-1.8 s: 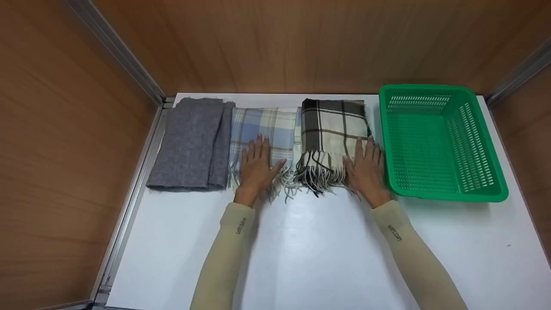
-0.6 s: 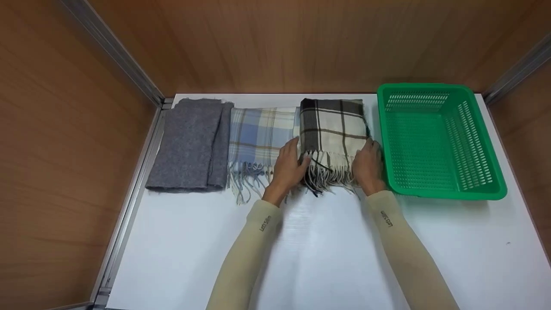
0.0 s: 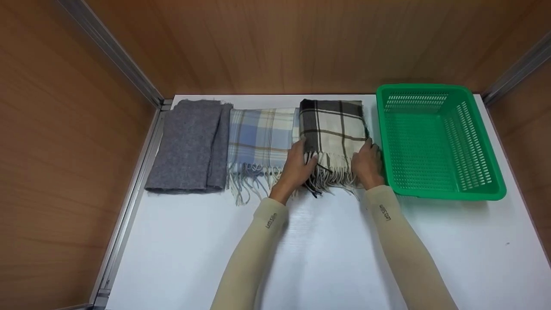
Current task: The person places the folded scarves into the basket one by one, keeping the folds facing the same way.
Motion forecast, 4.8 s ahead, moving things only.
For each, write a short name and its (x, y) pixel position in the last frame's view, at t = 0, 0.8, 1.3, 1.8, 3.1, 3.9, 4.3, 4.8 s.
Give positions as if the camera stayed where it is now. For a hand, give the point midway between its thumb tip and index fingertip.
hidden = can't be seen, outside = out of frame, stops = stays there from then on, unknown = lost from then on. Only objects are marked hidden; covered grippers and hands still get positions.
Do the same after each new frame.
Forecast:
brown and cream plaid scarf: (332, 137) (333, 137) (333, 139) (333, 140) (331, 149) (334, 150) (335, 150) (340, 146)
right hand: (360, 145) (359, 150) (359, 152) (363, 146) (359, 146) (362, 144) (364, 144) (370, 140)

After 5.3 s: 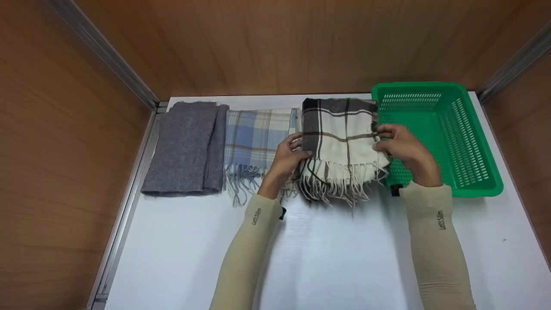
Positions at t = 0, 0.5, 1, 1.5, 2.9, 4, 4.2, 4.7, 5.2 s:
brown and cream plaid scarf: (341, 142) (346, 139) (352, 135) (361, 134) (387, 129) (412, 125) (416, 123) (428, 120) (438, 120)
left hand: (303, 142) (308, 139) (313, 136) (321, 134) (345, 129) (367, 121) (371, 120) (381, 117) (392, 116)
right hand: (373, 135) (380, 131) (386, 128) (394, 127) (424, 126) (449, 123) (454, 124) (465, 120) (478, 120)

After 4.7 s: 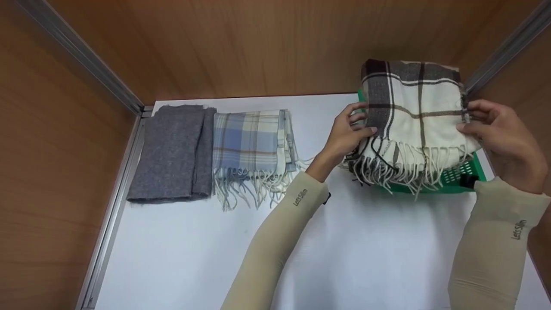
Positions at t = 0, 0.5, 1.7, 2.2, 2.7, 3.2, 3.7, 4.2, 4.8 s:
brown and cream plaid scarf: (414, 118) (424, 118) (472, 107) (487, 104) (462, 110) (422, 121) (410, 130) (410, 134) (405, 135)
left hand: (368, 116) (380, 115) (416, 107) (426, 106) (408, 112) (382, 124) (380, 132) (389, 150) (387, 154)
right hand: (450, 117) (461, 117) unknown

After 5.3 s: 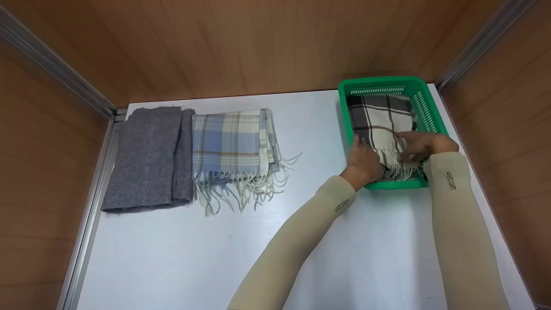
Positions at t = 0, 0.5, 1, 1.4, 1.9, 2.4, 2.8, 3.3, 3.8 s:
left hand: (371, 162) (387, 165) (375, 161) (328, 145) (289, 144) (261, 149) (241, 151) (217, 155) (203, 156)
right hand: (392, 147) (396, 143) (406, 131) (402, 126) (387, 123) (361, 130) (341, 138) (313, 149) (290, 156)

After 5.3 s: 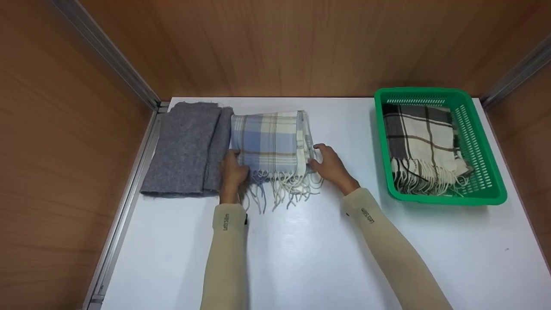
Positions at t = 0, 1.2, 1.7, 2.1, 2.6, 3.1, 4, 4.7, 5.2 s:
blue and cream plaid scarf: (272, 148) (278, 151) (280, 152) (284, 154) (286, 157) (290, 160) (302, 160) (329, 152) (352, 147)
left hand: (237, 159) (246, 163) (244, 157) (244, 155) (257, 154) (257, 157) (266, 158) (289, 148) (309, 143)
right hand: (308, 152) (299, 162) (309, 161) (318, 154) (317, 157) (320, 157) (336, 158) (365, 148) (390, 146)

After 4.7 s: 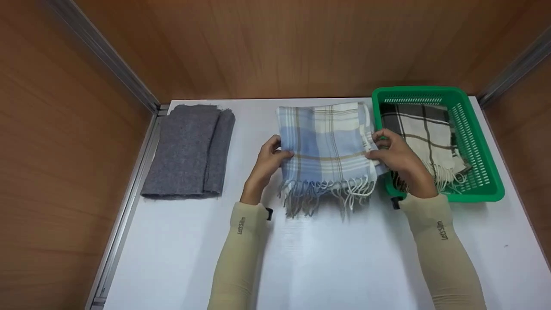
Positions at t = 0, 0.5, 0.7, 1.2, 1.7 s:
blue and cream plaid scarf: (327, 152) (350, 147) (358, 145) stops
left hand: (288, 148) (308, 144) (315, 141) stops
right hand: (363, 147) (388, 145) (396, 143) stops

